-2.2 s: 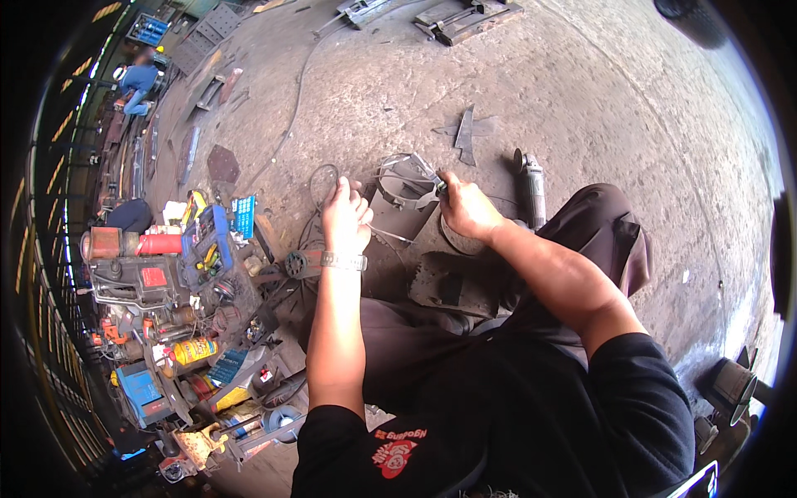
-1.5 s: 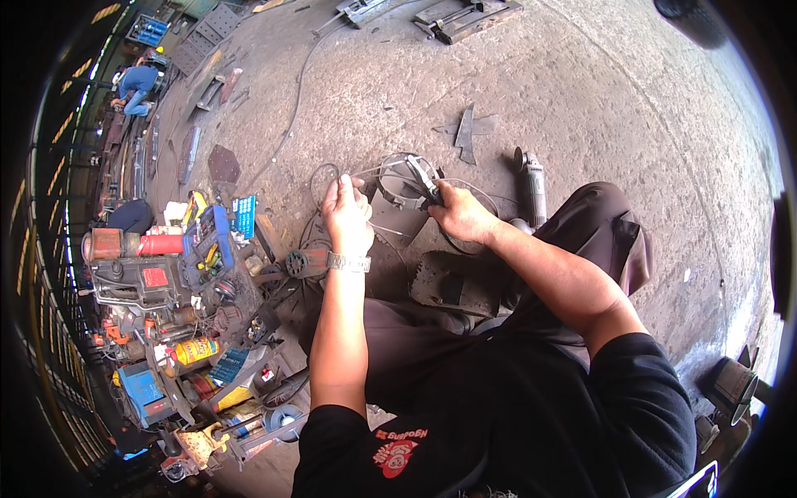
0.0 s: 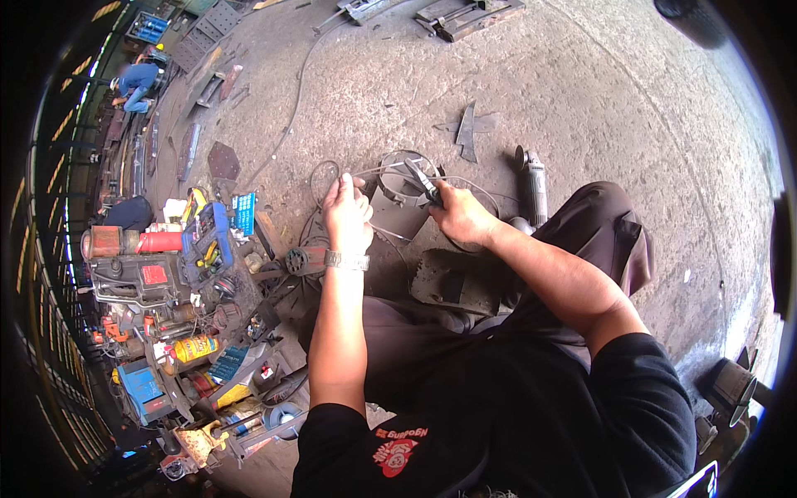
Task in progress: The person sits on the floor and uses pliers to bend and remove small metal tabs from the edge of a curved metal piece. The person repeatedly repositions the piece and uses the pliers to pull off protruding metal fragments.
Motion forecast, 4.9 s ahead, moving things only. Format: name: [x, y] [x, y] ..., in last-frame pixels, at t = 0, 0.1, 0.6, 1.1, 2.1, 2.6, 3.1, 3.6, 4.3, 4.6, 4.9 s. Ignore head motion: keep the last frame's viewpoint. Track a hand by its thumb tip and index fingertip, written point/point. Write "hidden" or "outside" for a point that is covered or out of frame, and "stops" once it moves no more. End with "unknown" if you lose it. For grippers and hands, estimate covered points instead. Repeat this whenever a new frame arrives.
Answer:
pliers: [426, 184] [426, 184] [427, 180] [425, 188] [431, 174] [441, 166] [452, 158] [464, 149] [457, 144] stops
bent metal wire: [374, 169] [373, 170] [370, 170] [368, 170] [394, 182] [339, 184] [313, 204] [338, 176] [378, 161] stops
curved welding face shield: [457, 280] [457, 280] [457, 280] [457, 280] [457, 280] [444, 284] [437, 281] [420, 186] [413, 178] stops
left hand: [343, 175]/[358, 183] [344, 176]/[359, 184] [342, 174]/[357, 182] [337, 176]/[359, 179] [390, 192]/[399, 189] [321, 194]/[326, 189] [303, 194]/[305, 188] [333, 188]/[337, 183] [391, 190]/[389, 186] stops
right hand: [431, 211]/[435, 186] [430, 209]/[435, 185] [435, 200]/[439, 176] [429, 215]/[436, 198] [434, 193]/[444, 176] [451, 291]/[454, 266] [457, 285]/[448, 268] [456, 178]/[452, 161] [445, 171]/[442, 152] stops

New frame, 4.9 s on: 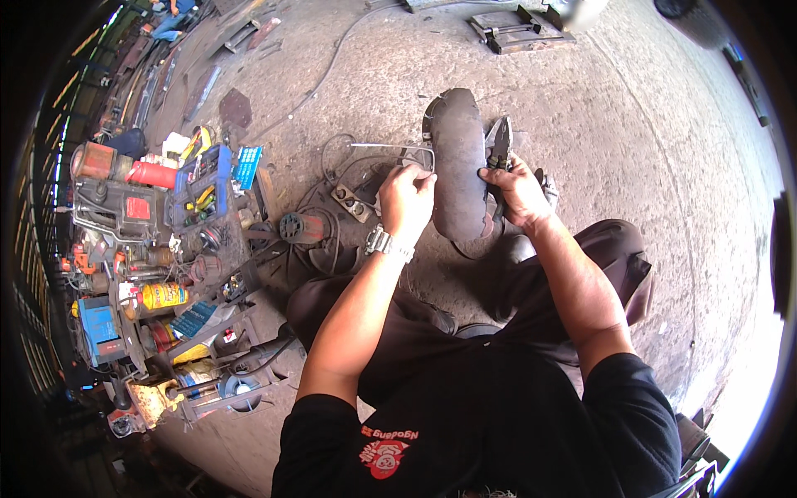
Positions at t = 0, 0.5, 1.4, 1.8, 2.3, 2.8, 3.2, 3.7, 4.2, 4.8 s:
pliers: [501, 149] [500, 150] [502, 149] [503, 149] [506, 166] [485, 164] [463, 162] [434, 147] [442, 140] [546, 111]
bent metal wire: [416, 148] [415, 149] [422, 148] [423, 147] [420, 151] [389, 169] [399, 149] [395, 141] [400, 195] [404, 153]
curved welding face shield: [456, 164] [456, 164] [459, 162] [460, 161] [480, 188] [468, 241] [475, 279] stops
left hand: [430, 176]/[424, 177] [428, 174]/[425, 172] [432, 174]/[429, 169] [432, 173]/[429, 167] [408, 165]/[409, 162] [382, 157]/[383, 159] [391, 159]/[395, 155] [406, 159]/[407, 157] [418, 163]/[418, 163] [389, 157]/[392, 161]
right hand: [482, 171]/[484, 155] [481, 174]/[481, 154] [484, 169]/[484, 151] [485, 169]/[484, 151] [493, 186]/[494, 173] [483, 234]/[481, 227] [446, 185]/[454, 173] [418, 171]/[417, 157] [443, 174]/[436, 160] [514, 132]/[525, 119]

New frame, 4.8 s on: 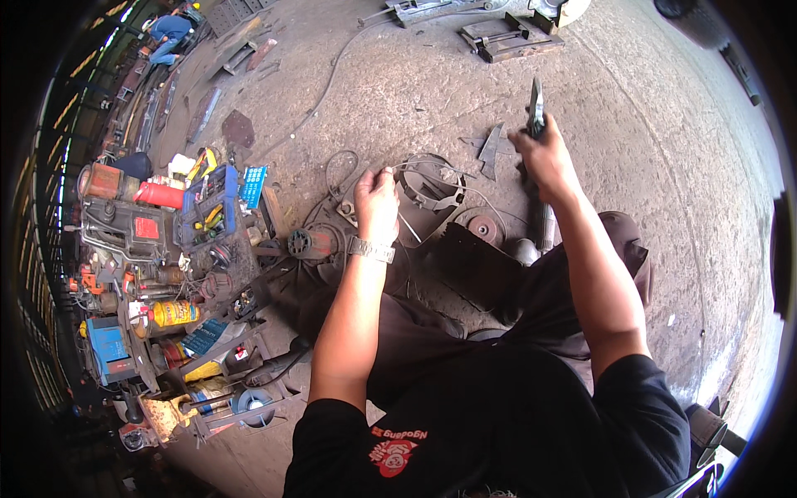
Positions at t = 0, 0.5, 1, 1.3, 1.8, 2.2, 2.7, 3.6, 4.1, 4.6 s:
pliers: [536, 115] [458, 216] [461, 217] [456, 216] [461, 219] [459, 220] [460, 220] [436, 212] [430, 211] [421, 215]
bent metal wire: [405, 164] [420, 164] [417, 170] [415, 172] [425, 175] [422, 175] [432, 185] [405, 169] [404, 171] [392, 179]
left hand: [390, 169]/[394, 173] [394, 169]/[398, 172] [399, 171]/[401, 172] [395, 173]/[396, 171] [407, 178]/[408, 175] [405, 178]/[405, 175] [416, 193]/[417, 185] [390, 173]/[390, 176] [399, 173]/[395, 175] [373, 161]/[383, 187]
right hand: [507, 137]/[517, 124] [453, 227]/[444, 209] [452, 226]/[447, 229] [443, 230]/[451, 245] [451, 228]/[439, 233] [451, 233]/[439, 237] [448, 233]/[449, 247] [427, 222]/[440, 243] [418, 222]/[423, 241] [410, 235]/[429, 250]

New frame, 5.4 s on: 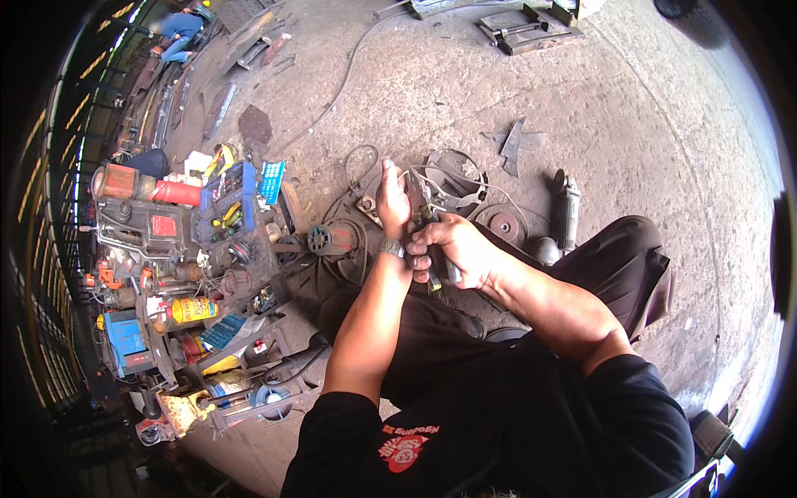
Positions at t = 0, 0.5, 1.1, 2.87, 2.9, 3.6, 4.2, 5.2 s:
pliers: [425, 218] [431, 223] [450, 232] [443, 227] [444, 227] [435, 224] stops
bent metal wire: [403, 174] [402, 167] [391, 161] [411, 197] [411, 197] [400, 179] [399, 181] [412, 196]
left hand: [379, 162]/[395, 183] [370, 158]/[386, 176] [355, 159]/[371, 159] [382, 156]/[393, 174] [384, 157]/[394, 173] [364, 160]/[369, 165] [366, 159]/[374, 168] [393, 161]/[394, 183]
right hand: [415, 239]/[418, 239] [424, 230]/[409, 242] [447, 251]/[430, 262] [426, 241]/[428, 257] [426, 241]/[429, 257] [426, 235]/[419, 247] [424, 241]/[412, 250] [419, 237]/[422, 254]

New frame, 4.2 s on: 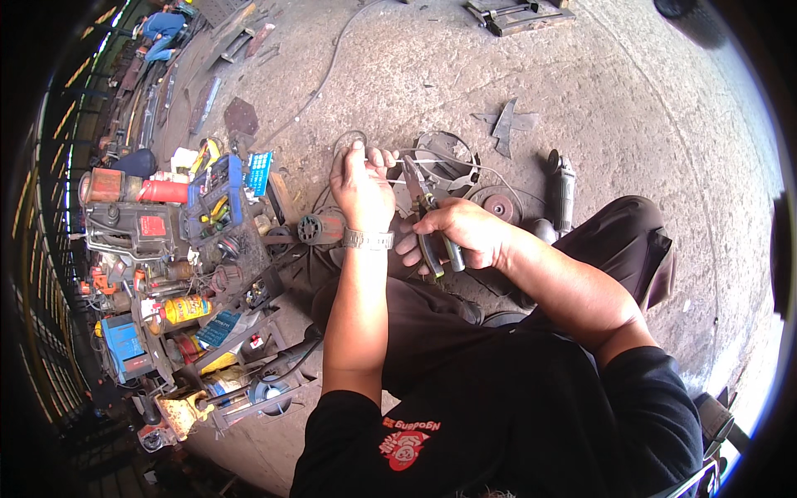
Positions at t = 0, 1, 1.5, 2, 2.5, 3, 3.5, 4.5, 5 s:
pliers: [425, 208] [428, 204] [436, 201] [426, 207] [428, 209] [440, 221] [441, 212] [428, 222] [427, 219]
bent metal wire: [389, 163] [403, 178] [396, 160] [393, 164] [394, 164] [396, 164] [395, 168] [394, 172] [371, 151]
left hand: [354, 142]/[362, 151] [382, 142]/[384, 165] [360, 141]/[363, 160] [354, 145]/[357, 158] [354, 146]/[358, 154] [350, 144]/[357, 152] [353, 144]/[358, 150] [334, 146]/[359, 161] [330, 150]/[367, 152]
right hand: [418, 225]/[405, 234] [412, 221]/[416, 239] [423, 212]/[424, 225] [418, 218]/[418, 224] [421, 216]/[412, 222] [433, 222]/[418, 233] [429, 225]/[433, 240] [419, 226]/[414, 237] [418, 215]/[409, 229]

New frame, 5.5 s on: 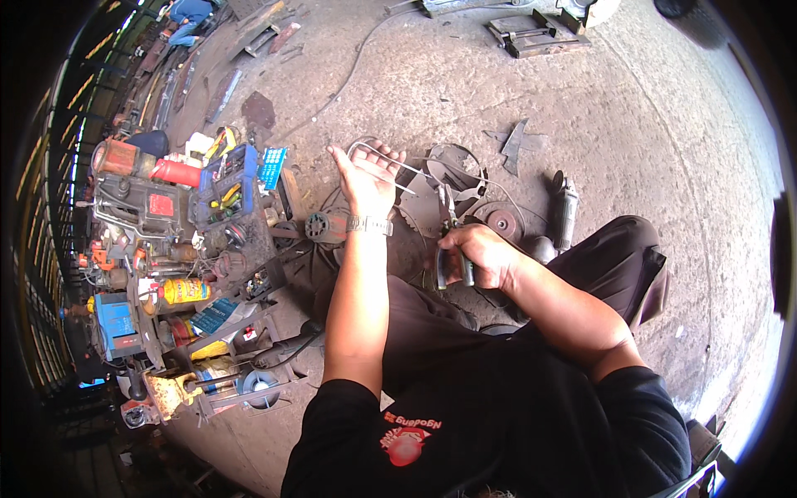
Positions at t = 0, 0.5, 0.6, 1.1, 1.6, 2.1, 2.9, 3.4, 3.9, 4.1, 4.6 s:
pliers: [450, 232] [430, 221] [431, 223] [443, 210] [444, 212] [464, 229] [527, 230] [527, 230] [527, 230] [527, 230] hidden
bent metal wire: [376, 154] [394, 152] [393, 154] [404, 151] [399, 154] [386, 157] [444, 170] [534, 130] [547, 144] [557, 140] [537, 146]
curved welding face shield: [481, 294] [481, 294] [481, 294] [481, 294] [481, 294] [481, 294] [481, 294] [481, 294] [481, 294] [504, 228] [547, 251]
left hand: [330, 147]/[374, 147] [350, 147]/[391, 145] [349, 148]/[390, 145] [374, 140]/[393, 151] [377, 146]/[400, 149] [347, 149]/[368, 149] [425, 150]/[431, 150] [431, 190]/[430, 194] [464, 273]/[462, 276] [468, 267]/[469, 269] [453, 238]/[445, 231]
right hand: [443, 241]/[437, 250] [425, 226]/[414, 238] [425, 227]/[414, 240] [432, 212]/[426, 224] [435, 212]/[429, 215] [460, 238]/[449, 235] [491, 180]/[495, 168] [522, 146]/[522, 143] [551, 124]/[550, 124] [559, 123]/[560, 127] [555, 136]/[550, 136]

